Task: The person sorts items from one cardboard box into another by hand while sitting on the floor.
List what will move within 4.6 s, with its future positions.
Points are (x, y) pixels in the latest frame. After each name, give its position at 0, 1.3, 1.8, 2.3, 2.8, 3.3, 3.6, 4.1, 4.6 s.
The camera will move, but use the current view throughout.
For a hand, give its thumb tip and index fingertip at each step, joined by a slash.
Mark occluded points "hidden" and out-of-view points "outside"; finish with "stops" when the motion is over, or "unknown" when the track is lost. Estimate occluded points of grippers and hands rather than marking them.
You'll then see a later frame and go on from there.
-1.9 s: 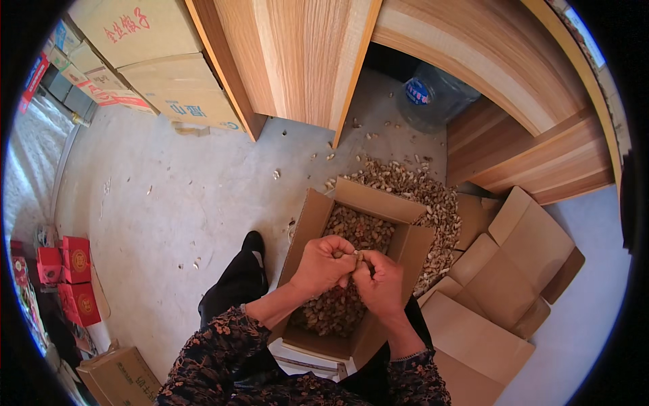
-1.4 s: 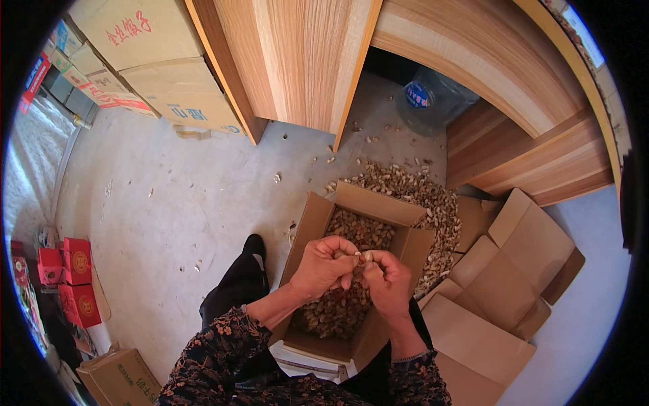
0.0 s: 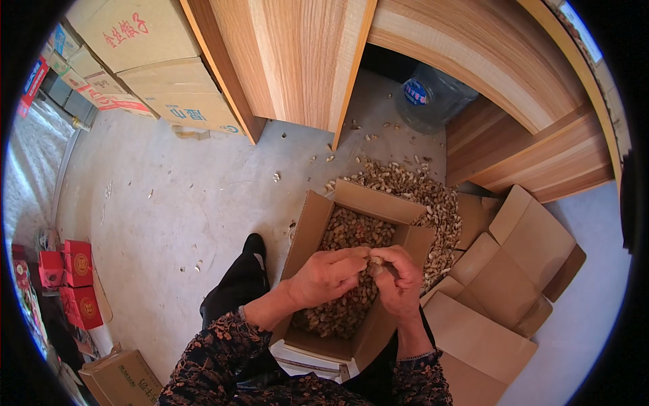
left hand: (356, 271)/(364, 263) (353, 237)/(361, 254) (362, 252)/(360, 265) (358, 258)/(356, 252) (357, 268)/(357, 261) (356, 269)/(355, 270) (355, 261)/(354, 261) (352, 256)/(352, 252) (361, 271)/(365, 266)
right hand: (380, 268)/(376, 253) (355, 272)/(355, 259) (363, 266)/(370, 249) (366, 264)/(365, 253) (367, 272)/(362, 259) (360, 273)/(360, 265) (371, 263)/(365, 258) (380, 262)/(376, 257) (363, 263)/(362, 264)

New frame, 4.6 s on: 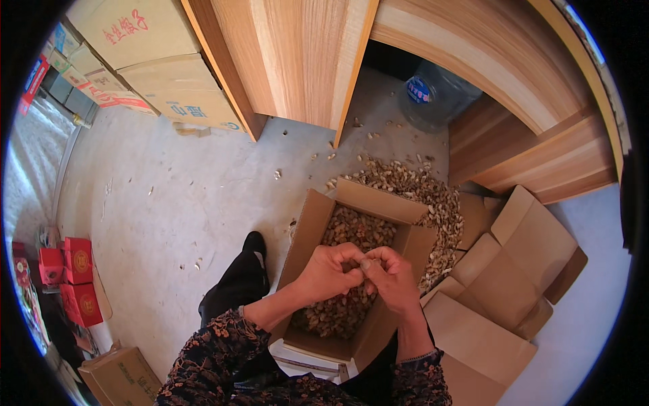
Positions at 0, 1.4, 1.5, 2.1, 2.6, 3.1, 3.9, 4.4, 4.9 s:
left hand: (362, 271)/(367, 266) (358, 259)/(362, 251) (359, 260)/(362, 251) (363, 267)/(365, 262) (363, 268)/(363, 264) (362, 270)/(363, 265) (357, 275)/(359, 271) stops
right hand: (365, 263)/(363, 264) (367, 259)/(364, 252) (366, 260)/(364, 253) (370, 265)/(365, 261) (371, 270)/(367, 264) (371, 270)/(366, 265) (366, 277)/(368, 278) (365, 271)/(366, 270) (365, 276)/(361, 271)

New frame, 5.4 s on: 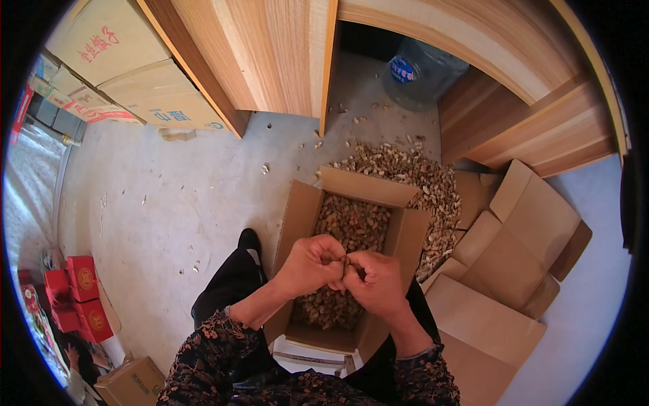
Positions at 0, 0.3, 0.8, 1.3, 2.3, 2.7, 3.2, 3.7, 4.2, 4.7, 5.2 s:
peanut in shell: (345, 263) (351, 259) (356, 256) (363, 246) (358, 250) hidden hidden hidden hidden hidden hidden
handful of peanuts: hidden hidden hidden hidden hidden hidden hidden hidden (335, 284) (317, 329) (314, 329)
left hand: (343, 267)/(345, 261) (348, 261)/(349, 255) (343, 251)/(346, 248) (347, 252)/(347, 246) (349, 253)/(345, 247) (351, 257)/(345, 251) (322, 230)/(323, 237) (275, 216)/(280, 221) (268, 252)/(270, 258) (300, 301)/(332, 305) (298, 309)/(323, 312)
right hand: (349, 270)/(352, 267) (354, 265)/(352, 260) (361, 255)/(355, 253) (373, 242)/(367, 241) (367, 244)/(362, 244) (395, 236)/(387, 236) (330, 279)/(341, 255) (313, 273)/(317, 251) (325, 287)/(333, 276) (313, 343)/(319, 329) (357, 320)/(351, 307)

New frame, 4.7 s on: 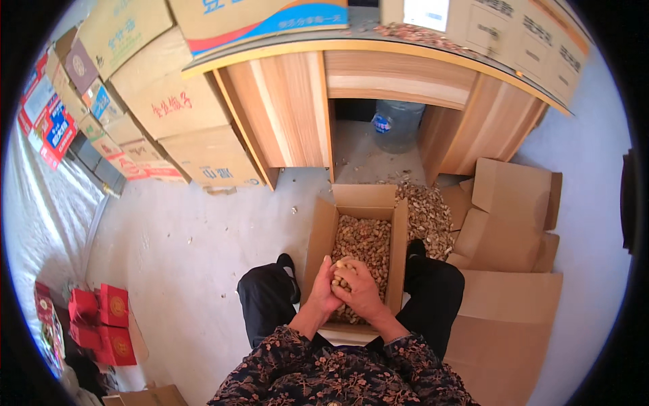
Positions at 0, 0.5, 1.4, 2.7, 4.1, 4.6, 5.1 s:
handful of peanuts: (341, 275) (339, 280) (328, 281) (331, 295) (335, 304) (334, 308) (335, 311)
peanut in shell: hidden hidden hidden (378, 267) (339, 289) (339, 292) (339, 294)
left hand: (327, 256)/(349, 258) (326, 262)/(344, 263) (312, 261)/(331, 264) (314, 274)/(335, 279) (333, 290)/(338, 290) (337, 294)/(337, 294) (338, 295)/(337, 295)
right hand: (339, 285)/(341, 270) (368, 264)/(363, 262) (340, 286)/(333, 288) (379, 264)/(374, 266) (343, 287)/(341, 288) (344, 291)/(343, 292) (343, 293)/(342, 291)

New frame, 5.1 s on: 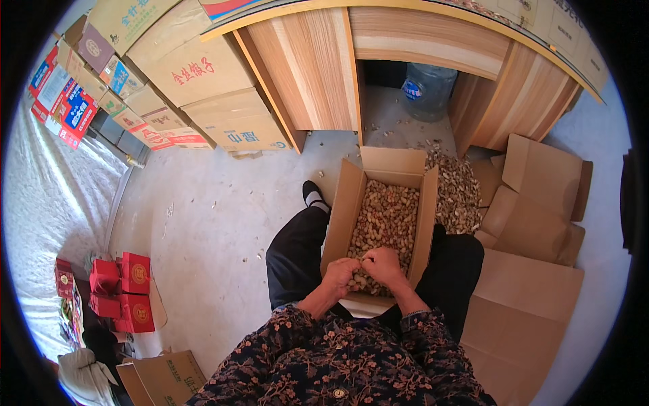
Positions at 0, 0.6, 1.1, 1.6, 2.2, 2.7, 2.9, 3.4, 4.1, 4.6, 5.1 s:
right hand: (365, 261)/(364, 259) (365, 256)/(362, 256) (363, 262)/(360, 257) (364, 263)/(362, 261) (359, 257)/(358, 250) (362, 252)/(363, 245) (365, 249)/(365, 243) (434, 216)/(430, 214) (367, 255)/(365, 253) (364, 255)/(363, 254) (365, 261)/(360, 260)

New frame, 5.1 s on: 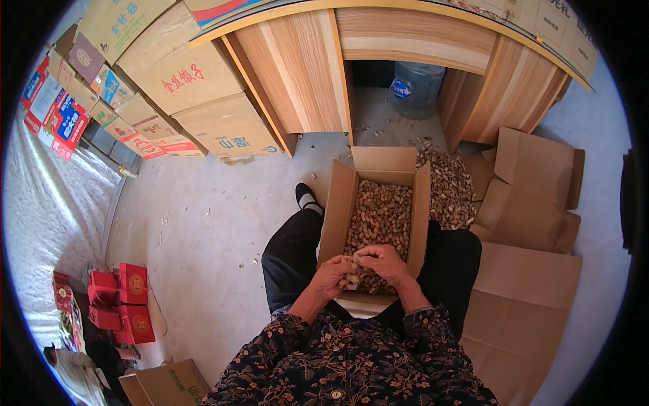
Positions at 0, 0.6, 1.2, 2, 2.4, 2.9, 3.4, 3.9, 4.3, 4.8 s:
peanut in shell: (355, 259) (355, 260) (354, 260) (376, 250) (358, 253) (371, 234) hidden hidden hidden hidden
left hand: (354, 266)/(353, 261) (356, 269)/(355, 264) (357, 266)/(354, 265) (351, 258)/(356, 257) (357, 257)/(354, 255) (350, 254)/(348, 257) (347, 250)/(346, 254) (345, 249)/(348, 250) (349, 254)/(352, 256) (351, 257)/(351, 256)
right hand: (362, 259)/(357, 259) (361, 262)/(359, 260) (361, 257)/(360, 258) (377, 243)/(374, 244) (368, 242)/(360, 246) (369, 239)/(369, 235) (362, 253)/(364, 247) (359, 257)/(358, 257) stops

